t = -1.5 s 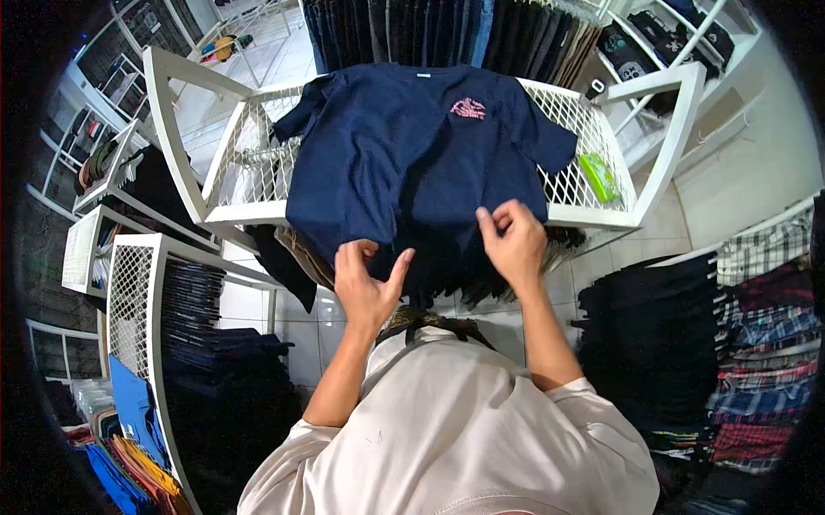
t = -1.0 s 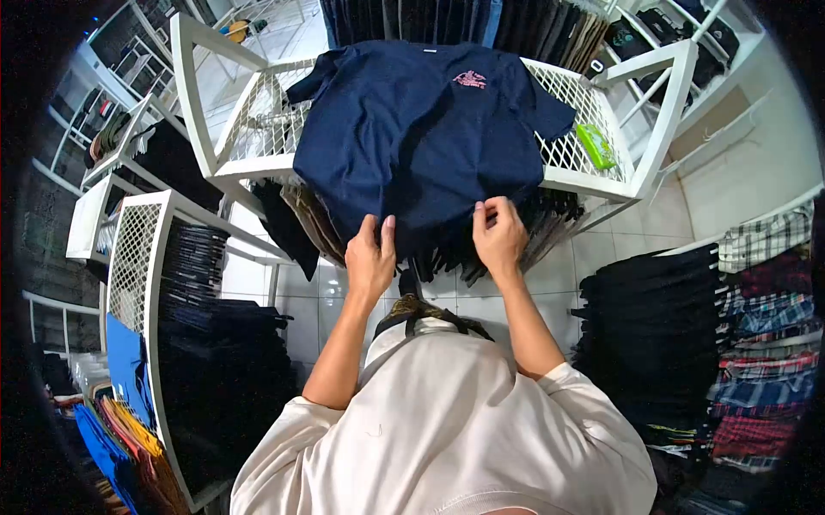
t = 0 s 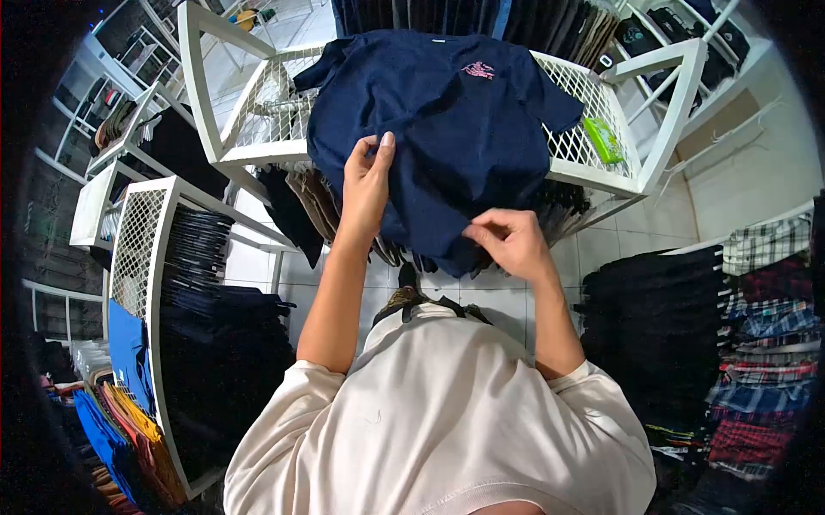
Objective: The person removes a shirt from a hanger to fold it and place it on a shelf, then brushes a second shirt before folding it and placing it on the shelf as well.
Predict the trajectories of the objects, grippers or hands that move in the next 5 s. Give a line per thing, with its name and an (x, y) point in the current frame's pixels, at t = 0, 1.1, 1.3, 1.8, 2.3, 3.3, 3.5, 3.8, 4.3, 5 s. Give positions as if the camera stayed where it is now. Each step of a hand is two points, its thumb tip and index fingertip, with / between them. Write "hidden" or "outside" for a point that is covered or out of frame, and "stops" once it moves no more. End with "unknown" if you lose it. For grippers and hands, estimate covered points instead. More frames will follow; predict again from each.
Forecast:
navy T-shirt with pink print: (432, 135) (435, 136) (435, 133) (432, 108) stops
black clothes hanger: hidden hidden hidden (400, 156) (396, 151) (395, 182) (342, 207) (254, 280) (221, 320) (200, 319)
left hand: (387, 137)/(392, 149) (368, 160)/(354, 127) (335, 146)/(341, 115) (366, 129)/(370, 77) (379, 129)/(389, 119) (403, 203)/(403, 204) (332, 242)/(333, 239) (244, 302)/(241, 295) (217, 327)/(209, 323) (186, 323)/(183, 317)
right hand: (470, 230)/(471, 232) (519, 152)/(518, 155) (511, 206)/(506, 189) (495, 123)/(493, 92) (399, 136)/(415, 129) (416, 268)/(422, 250) (393, 238)/(391, 212) (324, 248)/(321, 251) (250, 326)/(244, 318) (192, 320)/(188, 312)

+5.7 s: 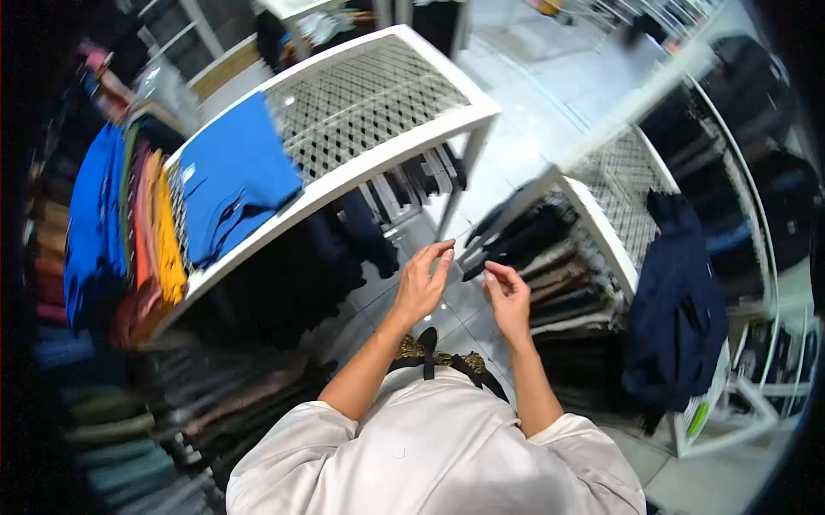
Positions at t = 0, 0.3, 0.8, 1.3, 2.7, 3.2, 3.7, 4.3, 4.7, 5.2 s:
navy T-shirt with pink print: (677, 309) (677, 309) (669, 312) (637, 309) (668, 454) (630, 486) (612, 503) (642, 473) (633, 464) (652, 444)
left hand: (448, 253)/(450, 243) (582, 283)/(583, 274) (702, 270)/(696, 262) (687, 212)/(677, 201) unknown
right hand: (487, 273)/(485, 264) (605, 328)/(607, 318) (706, 358)/(707, 353) (716, 301)/(716, 301) unknown

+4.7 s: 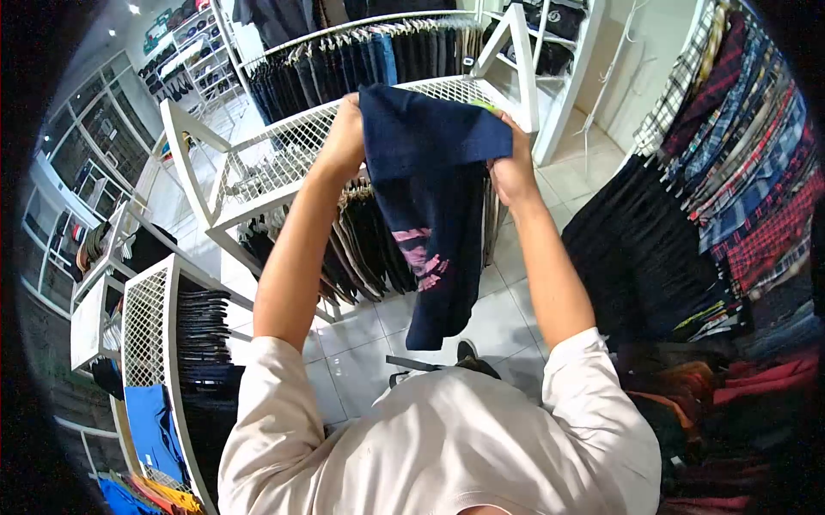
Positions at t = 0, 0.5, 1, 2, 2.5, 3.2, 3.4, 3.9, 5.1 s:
navy T-shirt with pink print: (432, 200) (384, 184) (316, 213) (339, 172) (331, 138) (347, 150) (344, 147) (346, 157) (317, 157)
left hand: (401, 111)/(402, 112) (379, 64)/(377, 65) (223, 80)/(227, 80) (167, 159)/(172, 159) (168, 134)/(168, 141) (246, 92)/(246, 101) (240, 105)/(245, 110) (231, 168)/(236, 170) (249, 163)/(242, 154)
right hand: (482, 126)/(474, 115) (411, 198)/(407, 180) (423, 272)/(423, 259) (504, 93)/(501, 86) (485, 55)/(482, 54) (428, 69)/(431, 68) (431, 73)/(433, 70) (451, 98)/(447, 88) (301, 141)/(306, 130)

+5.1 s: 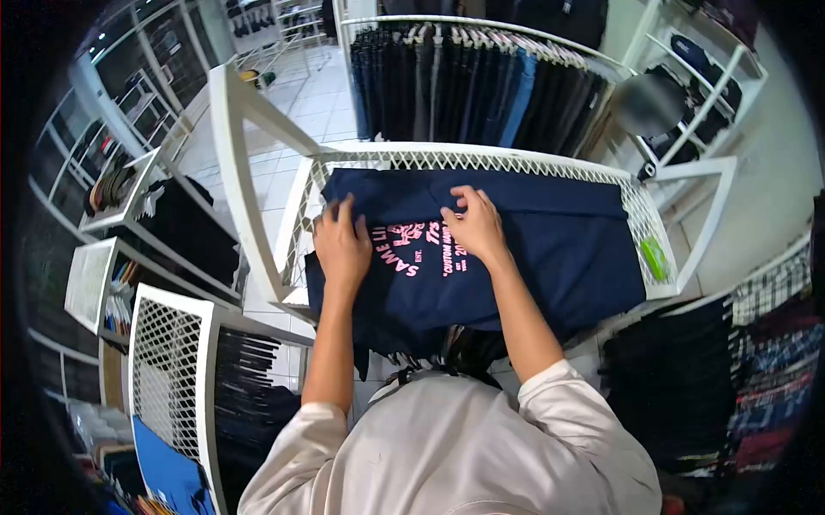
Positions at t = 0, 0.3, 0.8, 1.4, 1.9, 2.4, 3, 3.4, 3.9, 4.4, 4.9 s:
navy T-shirt with pink print: (470, 255) (481, 250) (524, 260) (555, 261) (560, 273) (524, 281) (508, 269) (525, 251) (512, 240) (464, 241) (504, 242)
left hand: (360, 219)/(350, 199) (497, 287)/(496, 266) (596, 300)/(596, 283) (615, 297)/(614, 285) (589, 304)/(590, 292) (381, 312)/(352, 302) (391, 377)/(378, 366) (314, 200)/(331, 200) (345, 270)/(330, 262) (311, 284)/(303, 288) (484, 296)/(484, 285)
right hand: (448, 212)/(458, 195) (534, 265)/(538, 258) (639, 297)/(646, 298) (637, 298)/(635, 308) (630, 319)/(636, 299) (635, 321)/(637, 306) (642, 316)/(643, 306) (651, 235)/(650, 230) (569, 247)/(574, 237) (423, 201)/(437, 179) (594, 260)/(602, 254)

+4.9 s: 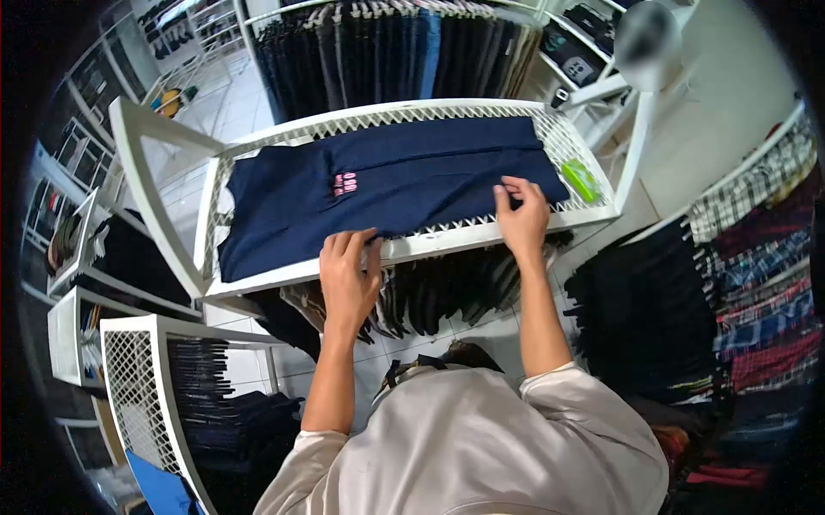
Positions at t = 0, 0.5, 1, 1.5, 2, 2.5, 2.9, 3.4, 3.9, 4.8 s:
navy T-shirt with pink print: (387, 187) (413, 178) (422, 176) (416, 175) (434, 172) (437, 173) (442, 165) (357, 173) (289, 199) (290, 207)
left hand: (375, 245)/(371, 234) (442, 179)/(438, 167) (460, 163)/(453, 164) (460, 159)/(454, 158) (540, 208)/(535, 185) (562, 200)/(560, 186) (555, 175)/(551, 171) (355, 172)/(356, 169) (210, 254)/(219, 258) (222, 259)/(212, 262)
right hand: (499, 189)/(507, 181) (545, 179)/(553, 174) (555, 158)/(561, 159) (549, 147)/(558, 145) (553, 174)/(552, 167) (519, 125)/(520, 117) (524, 115)/(522, 108) (409, 66)/(398, 69) (240, 130)/(252, 127) (249, 145)/(252, 134)

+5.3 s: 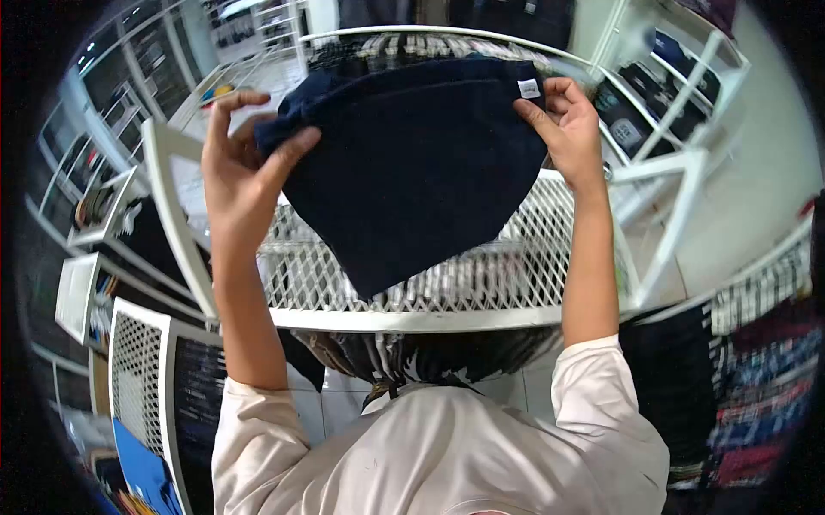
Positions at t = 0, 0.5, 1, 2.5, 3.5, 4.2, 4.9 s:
navy T-shirt with pink print: (406, 161) (559, 153) (528, 260) (525, 271) (504, 339) (228, 489) (144, 474)
left hand: (311, 137)/(278, 105) (494, 102)/(497, 68) (458, 320)/(470, 306) (461, 328)/(450, 335) (459, 366)/(459, 354) (221, 511)/(210, 487) (143, 501)/(147, 498)
right hand: (516, 105)/(533, 87) (642, 149)/(660, 126) (594, 312)/(585, 304) (575, 318)/(580, 314) (555, 350)/(541, 340) (242, 471)/(234, 450) (128, 446)/(131, 426)

